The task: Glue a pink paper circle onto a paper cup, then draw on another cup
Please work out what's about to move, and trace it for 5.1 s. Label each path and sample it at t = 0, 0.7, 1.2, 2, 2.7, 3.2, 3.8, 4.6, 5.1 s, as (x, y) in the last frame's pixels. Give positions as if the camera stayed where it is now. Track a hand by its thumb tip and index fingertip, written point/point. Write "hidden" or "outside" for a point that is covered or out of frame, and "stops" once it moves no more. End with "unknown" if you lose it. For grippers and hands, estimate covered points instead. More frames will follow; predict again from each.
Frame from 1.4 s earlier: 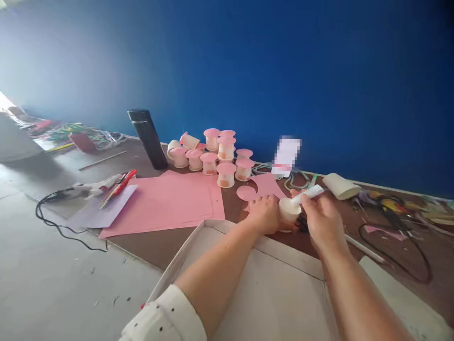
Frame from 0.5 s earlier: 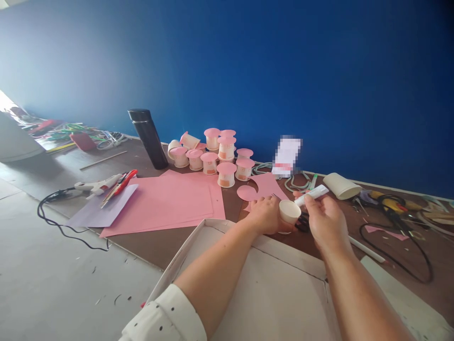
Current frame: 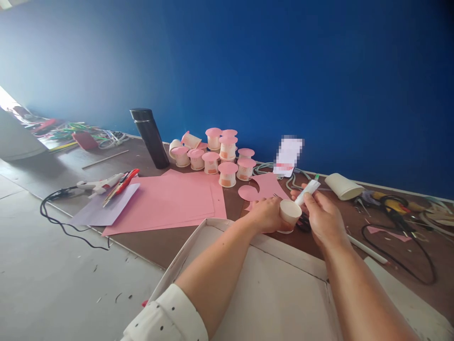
left hand: (296, 230)/(283, 209) (295, 232)/(284, 209) (293, 233)/(283, 212) (291, 231)/(277, 195) (289, 231)/(282, 207) stops
right hand: (303, 192)/(301, 184) (311, 190)/(308, 181) (306, 190)/(304, 179) (306, 193)/(303, 192) (303, 192)/(300, 186) (299, 191)/(300, 189) (299, 192)/(307, 193) (292, 199)/(301, 197) (290, 199)/(297, 196)

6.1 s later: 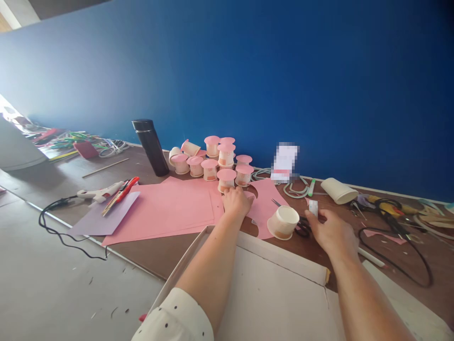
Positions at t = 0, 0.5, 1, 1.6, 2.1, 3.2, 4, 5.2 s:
white glue tube: (313, 208) (310, 212) (308, 213) (303, 213) (300, 204) stops
pink paper circle: (249, 198) (251, 197) (252, 196) (251, 195) (280, 191) (306, 201) (297, 213) (293, 215)
left hand: (253, 197)/(242, 191) (255, 203)/(242, 192) (253, 204)/(243, 193) (250, 203)/(247, 192) (275, 201)/(275, 182) (291, 199)/(282, 204) (284, 207)/(277, 211) (285, 215)/(273, 212)
right hand: (305, 210)/(312, 214) (302, 212)/(308, 215) (302, 213)/(307, 216) (306, 209)/(309, 208) (305, 204)/(308, 192) (315, 199)/(311, 195) (299, 206)/(297, 206) (296, 208)/(295, 208)

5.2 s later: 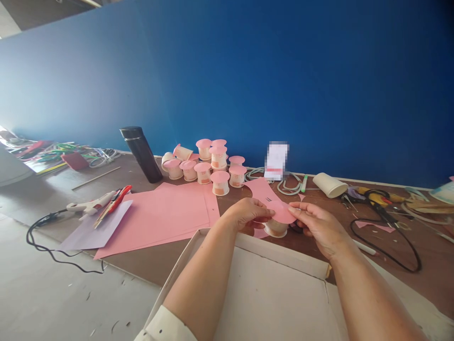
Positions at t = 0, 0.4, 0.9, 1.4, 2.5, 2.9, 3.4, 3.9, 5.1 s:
right hand: (288, 206)/(288, 205) (287, 206)/(288, 205) (287, 206)/(287, 205) (286, 207)/(287, 205) (286, 207)/(287, 205) (286, 207)/(287, 206) (286, 208)/(286, 207) (286, 206)/(286, 208) (284, 206)/(282, 213)

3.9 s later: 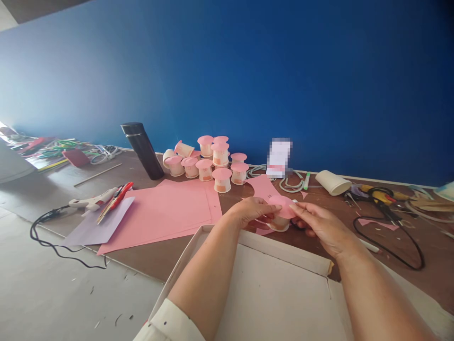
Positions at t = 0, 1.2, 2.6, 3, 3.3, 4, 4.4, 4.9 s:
left hand: (284, 207)/(272, 212) (282, 208)/(272, 213) (276, 197)/(270, 204) (275, 194)/(270, 204) (277, 197)/(270, 205) (276, 193)/(268, 204) (278, 194)/(272, 196) (278, 197)/(277, 199)
right hand: (290, 203)/(288, 205) (287, 203)/(285, 210) (291, 200)/(289, 207) (292, 200)/(291, 211) (295, 196)/(290, 208) (297, 194)/(290, 205) (284, 193)/(282, 195) (283, 196)/(283, 195)

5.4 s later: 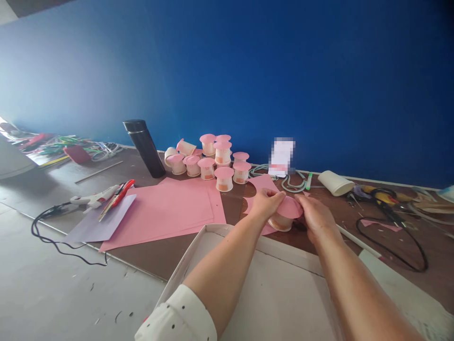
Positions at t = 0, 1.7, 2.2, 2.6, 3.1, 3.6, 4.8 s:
left hand: (284, 193)/(280, 196) (275, 188)/(272, 194) (277, 197)/(274, 197) (277, 197)/(274, 197) (278, 200)/(275, 198) (277, 193)/(271, 195) (290, 211)/(274, 194)

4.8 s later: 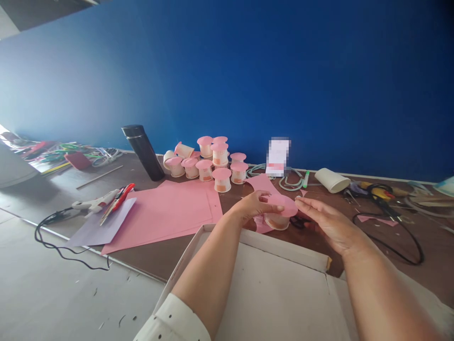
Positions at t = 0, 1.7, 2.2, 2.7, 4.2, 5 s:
left hand: (285, 209)/(271, 193) (270, 188)/(268, 193) (274, 193)/(273, 196) stops
right hand: (296, 202)/(294, 198) (300, 192)/(295, 196) (290, 196)/(288, 202) (288, 198)/(287, 200) (280, 192)/(279, 193) (288, 194)/(284, 198)

